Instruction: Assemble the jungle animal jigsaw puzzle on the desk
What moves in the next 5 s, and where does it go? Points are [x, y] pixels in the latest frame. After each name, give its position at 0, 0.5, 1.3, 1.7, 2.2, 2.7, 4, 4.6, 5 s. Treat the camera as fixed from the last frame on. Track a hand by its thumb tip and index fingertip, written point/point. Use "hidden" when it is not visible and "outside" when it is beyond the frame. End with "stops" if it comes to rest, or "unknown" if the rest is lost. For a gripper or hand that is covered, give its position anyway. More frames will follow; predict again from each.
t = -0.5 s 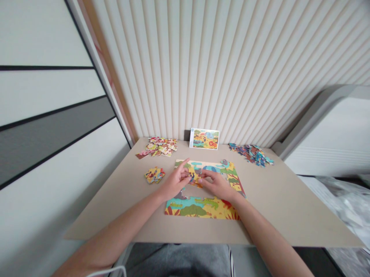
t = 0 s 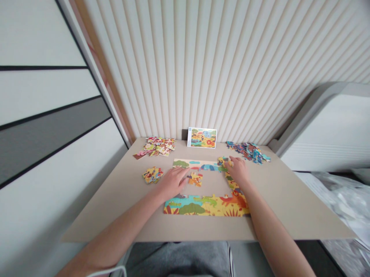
orange and yellow puzzle piece: [195, 179] [194, 179] [187, 175] stops
yellow puzzle piece with red and dark markings: [153, 175] [153, 175] [153, 175] [153, 175] [153, 175] [153, 175] [152, 173] [153, 172] [176, 169]
left hand: [185, 178]/[191, 169] [166, 170]/[176, 162] [177, 177]/[184, 177] [178, 177]/[184, 178] [180, 178]/[187, 176] [179, 179]/[187, 177] [154, 174]/[155, 165] [156, 170]/[155, 167] [174, 165]/[173, 162]
right hand: [226, 161]/[226, 157] [199, 186]/[196, 174] [193, 181]/[188, 170] [193, 180]/[188, 173] [193, 180]/[188, 174] [194, 180]/[188, 176] [223, 161]/[220, 156] [228, 157]/[225, 154] [222, 160]/[219, 158]

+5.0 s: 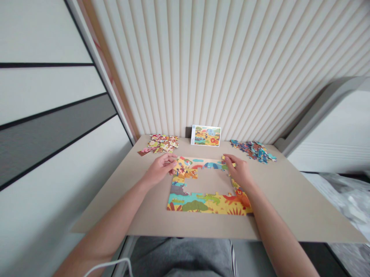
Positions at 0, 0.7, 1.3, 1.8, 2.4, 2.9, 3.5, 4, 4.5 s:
yellow puzzle piece with red and dark markings: [180, 165] [197, 176] [214, 165] [212, 166] [211, 170] [208, 177] [207, 177] [203, 175] [200, 174]
left hand: [178, 163]/[177, 159] [192, 177]/[190, 177] [185, 172]/[190, 170] [186, 174]/[190, 175] [186, 175]/[190, 176] [187, 176]/[190, 176] [187, 177]/[190, 177] [187, 177]/[190, 178] [189, 178]/[197, 175]
right hand: [227, 158]/[223, 156] [206, 174]/[202, 175] [219, 161]/[220, 169] [217, 163]/[218, 171] [216, 167]/[218, 174] [214, 173]/[219, 180] [213, 172]/[217, 180] [208, 170]/[212, 177] [206, 169]/[210, 176]

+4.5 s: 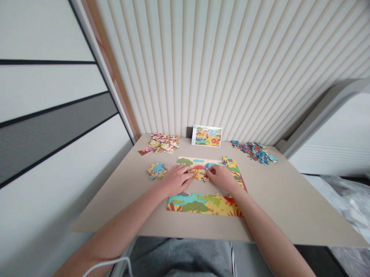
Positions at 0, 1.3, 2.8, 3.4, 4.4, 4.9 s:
yellow puzzle piece with dark blue bird pattern: [227, 160] [227, 160] [227, 161] [227, 162] [222, 166] [219, 170]
right hand: [207, 169]/[211, 177] [208, 170]/[208, 170] [228, 161]/[228, 161] [229, 167]/[232, 161] [223, 165]/[225, 168] [219, 174]/[215, 164]

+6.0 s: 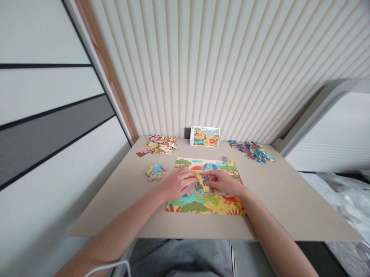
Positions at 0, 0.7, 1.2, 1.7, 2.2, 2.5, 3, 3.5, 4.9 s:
light blue and yellow elephant puzzle piece: [156, 172] [156, 172] [156, 172] [156, 172] [156, 172] [156, 172] [158, 170] [167, 165] [213, 169]
left hand: [192, 183]/[200, 182] [194, 195]/[204, 194] [195, 198]/[204, 194] [197, 200]/[207, 195] [198, 202]/[207, 194] [199, 201]/[207, 195] [163, 169]/[158, 163] [172, 169]/[170, 159] [190, 180]/[196, 176]
right hand: [205, 183]/[202, 180] [205, 186]/[203, 182] [211, 176]/[208, 172] [239, 160]/[236, 160] [227, 164]/[226, 158] [227, 164]/[226, 159] [228, 164]/[226, 159] [226, 162]/[225, 158] [218, 169]/[223, 176]

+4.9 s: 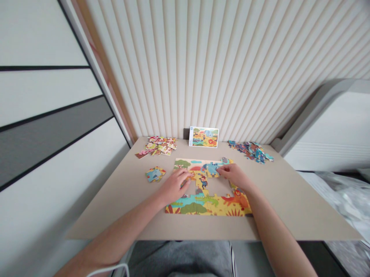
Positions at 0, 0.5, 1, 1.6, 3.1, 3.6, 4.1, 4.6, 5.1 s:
blue and yellow puzzle piece with green edge: [155, 175] [155, 175] [155, 175] [155, 175] [158, 172] [164, 168] [184, 181] [192, 186] [222, 172]
left hand: [189, 181]/[195, 177] [190, 182]/[196, 180] [190, 183]/[196, 181] [190, 183]/[195, 182] [164, 171]/[156, 167] [167, 170]/[168, 156] [185, 178]/[182, 161] [190, 178]/[192, 169] [186, 181]/[192, 174]
right hand: [217, 170]/[223, 177] [216, 175]/[215, 170] [215, 176]/[216, 171] [215, 177]/[214, 169] [224, 166]/[222, 168] [223, 164]/[221, 167] [212, 168]/[209, 171] [199, 184]/[194, 176] [227, 171]/[226, 168]

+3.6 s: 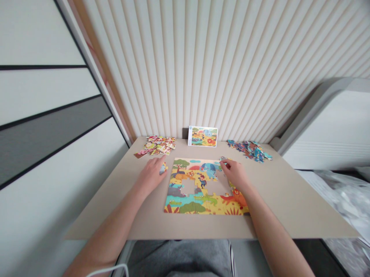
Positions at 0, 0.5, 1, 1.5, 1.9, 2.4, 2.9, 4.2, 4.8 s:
blue and yellow puzzle piece with green edge: [162, 168] [182, 181] [191, 185] [221, 171] [220, 173] stops
gray hippo puzzle piece: [224, 159] [224, 159] [224, 159] [224, 159] [224, 159] [224, 159] [224, 159] [208, 168] [190, 188]
left hand: [165, 170]/[167, 156] [183, 177]/[181, 160] [188, 178]/[191, 168] [185, 180]/[191, 173] [185, 181]/[191, 176] [184, 181]/[191, 176] [185, 181]/[190, 176] [177, 175]/[184, 172] [178, 175]/[186, 171]
right hand: [222, 163]/[220, 166] [210, 167]/[208, 170] [197, 183]/[192, 175] [225, 170]/[225, 168] [225, 173]/[224, 170] [223, 174]/[225, 167] [222, 173]/[222, 173] [217, 165]/[214, 162] [198, 178]/[194, 175]

